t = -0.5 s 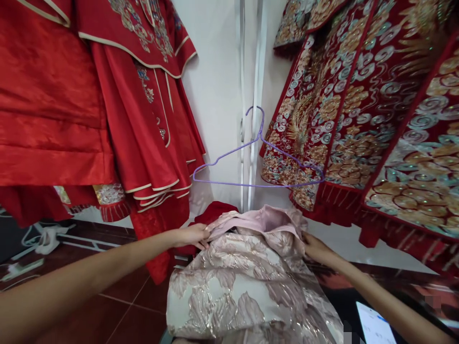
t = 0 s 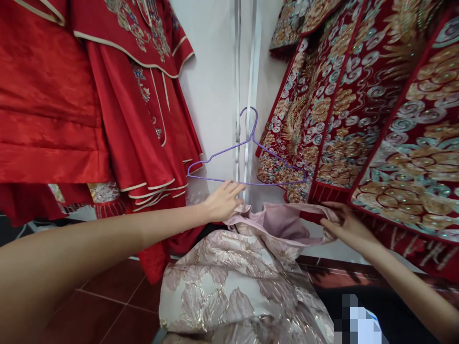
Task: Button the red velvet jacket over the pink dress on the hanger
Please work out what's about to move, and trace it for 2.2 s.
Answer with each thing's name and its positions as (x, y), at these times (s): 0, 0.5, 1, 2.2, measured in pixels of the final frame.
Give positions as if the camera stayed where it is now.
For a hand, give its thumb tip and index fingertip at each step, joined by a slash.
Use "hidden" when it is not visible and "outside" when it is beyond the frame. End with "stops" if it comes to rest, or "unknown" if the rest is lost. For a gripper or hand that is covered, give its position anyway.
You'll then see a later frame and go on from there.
left hand: (238, 211)/(239, 203) (225, 197)/(223, 200) (235, 203)/(234, 209) (193, 180)/(197, 173)
right hand: (317, 219)/(323, 206) (325, 208)/(325, 192) (306, 170)/(316, 144) (308, 160)/(313, 168)

